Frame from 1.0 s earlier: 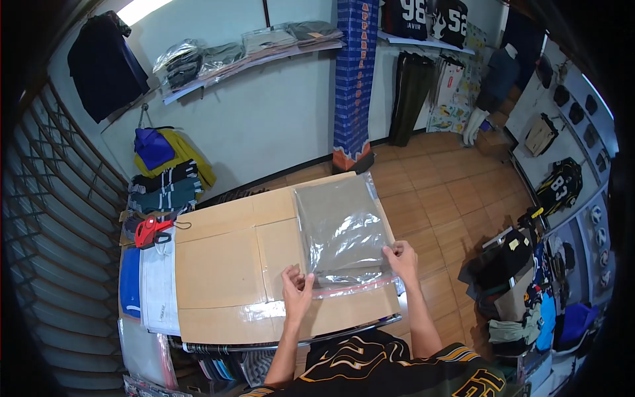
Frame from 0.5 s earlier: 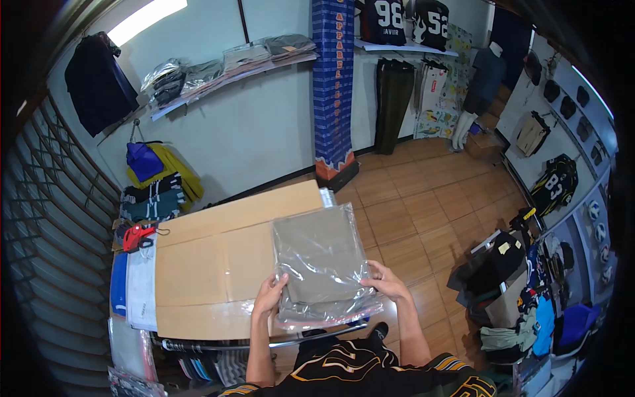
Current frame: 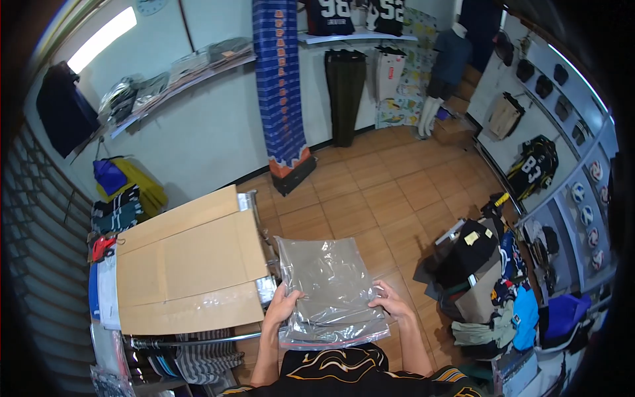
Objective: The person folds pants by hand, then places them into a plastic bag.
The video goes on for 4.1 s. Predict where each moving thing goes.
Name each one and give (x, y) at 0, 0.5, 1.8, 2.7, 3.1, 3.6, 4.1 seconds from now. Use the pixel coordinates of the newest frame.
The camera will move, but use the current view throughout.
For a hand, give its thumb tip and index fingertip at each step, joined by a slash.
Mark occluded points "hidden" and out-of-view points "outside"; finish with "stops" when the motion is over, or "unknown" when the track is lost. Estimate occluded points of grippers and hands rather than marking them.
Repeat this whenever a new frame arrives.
folded khaki pants in a clear plastic bag: (328, 291) (370, 271) (288, 111) (241, 48) (226, 44) (226, 46) (230, 39)
left hand: (297, 292)/(298, 281) (348, 261)/(351, 253) (270, 116)/(269, 114) (224, 53)/(224, 52) (211, 46)/(210, 47) (210, 48)/(204, 47) (236, 64)/(236, 65)
right hand: (367, 304)/(367, 285) (405, 271)/(402, 271) (307, 99)/(306, 99) (256, 39)/(256, 38) (240, 35)/(244, 34) (241, 37)/(244, 34) (278, 61)/(280, 62)

